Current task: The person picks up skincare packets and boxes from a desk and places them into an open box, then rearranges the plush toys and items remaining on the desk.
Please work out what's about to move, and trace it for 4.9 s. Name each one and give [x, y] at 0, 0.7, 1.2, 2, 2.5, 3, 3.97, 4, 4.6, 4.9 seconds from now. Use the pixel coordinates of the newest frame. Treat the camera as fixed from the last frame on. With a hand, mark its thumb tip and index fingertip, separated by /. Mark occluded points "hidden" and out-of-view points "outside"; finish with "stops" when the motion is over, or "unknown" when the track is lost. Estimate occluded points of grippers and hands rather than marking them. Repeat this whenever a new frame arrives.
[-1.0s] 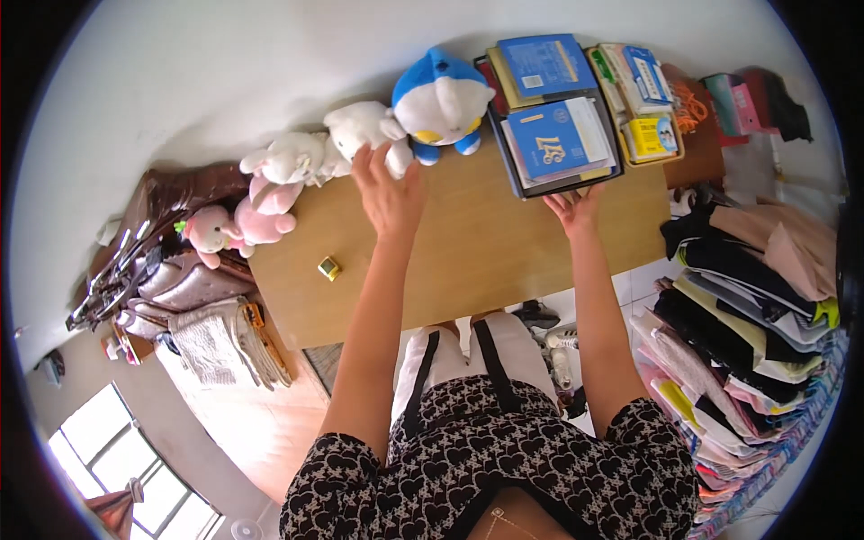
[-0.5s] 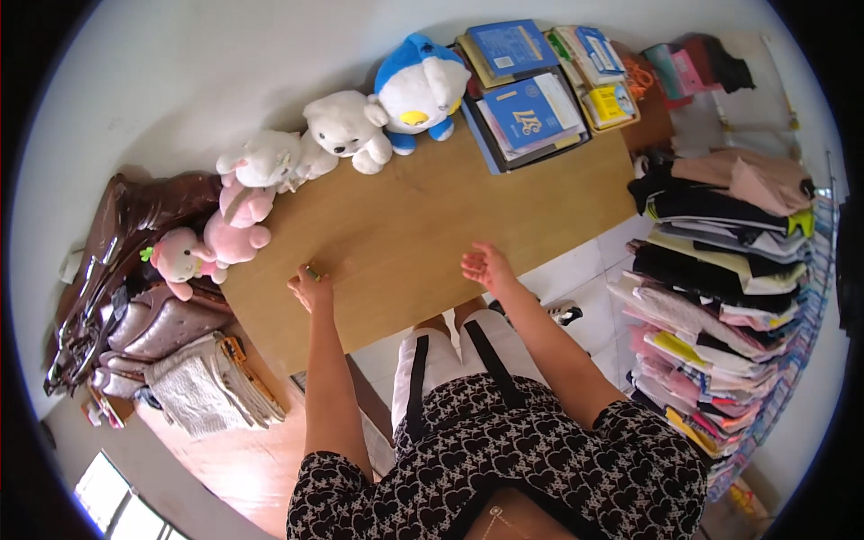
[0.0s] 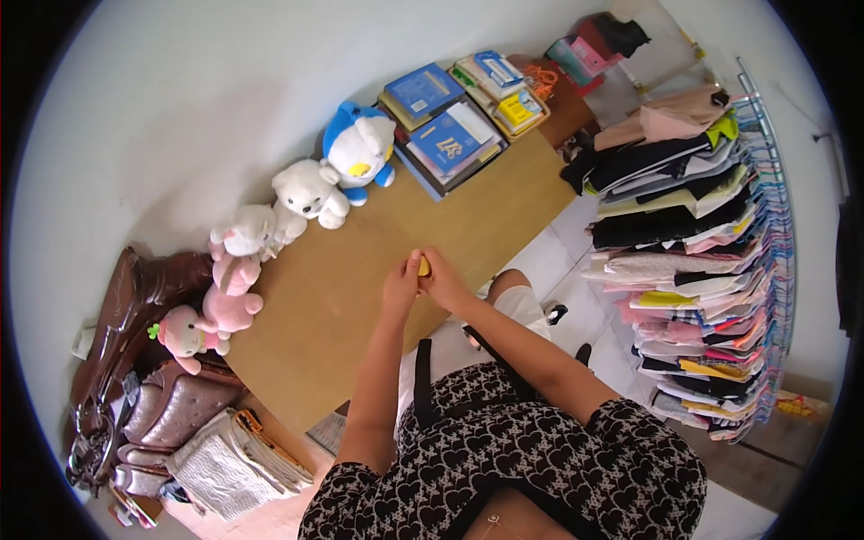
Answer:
small jar with yellow lid: [424, 266] [524, 142] [558, 103] [532, 94] [532, 94] [532, 94] [532, 94] [532, 94] [532, 94] hidden
left hand: [410, 253]/[419, 268] [461, 192]/[457, 193] [518, 157]/[513, 159] [479, 185]/[459, 194] [435, 201]/[421, 204] [437, 199]/[435, 198] [449, 236]/[449, 237] [449, 236]/[451, 238] [490, 250]/[492, 252] [489, 285]/[489, 286]
right hand: [410, 278]/[413, 258] [504, 160]/[509, 143] [541, 118]/[547, 106] [535, 119]/[538, 113] [523, 132]/[515, 120] [520, 137]/[517, 128] [546, 245]/[542, 238] [545, 247]/[540, 241] [556, 306]/[552, 300] [535, 331]/[530, 326]

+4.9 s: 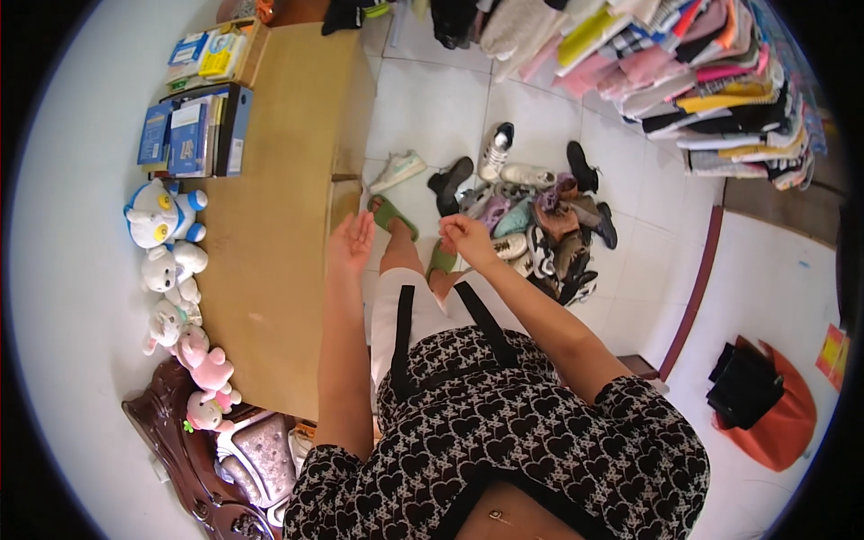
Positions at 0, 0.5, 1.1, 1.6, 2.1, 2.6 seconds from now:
left hand: [347, 211]/[356, 208] [396, 224]/[398, 220] [435, 268]/[436, 264] [470, 255]/[470, 251] [530, 255]/[531, 253] [535, 244]/[535, 240]
right hand: [448, 221]/[441, 217] [466, 248]/[459, 246] [484, 297]/[477, 294] [519, 285]/[512, 282] [573, 259]/[567, 257] [576, 255]/[571, 252]

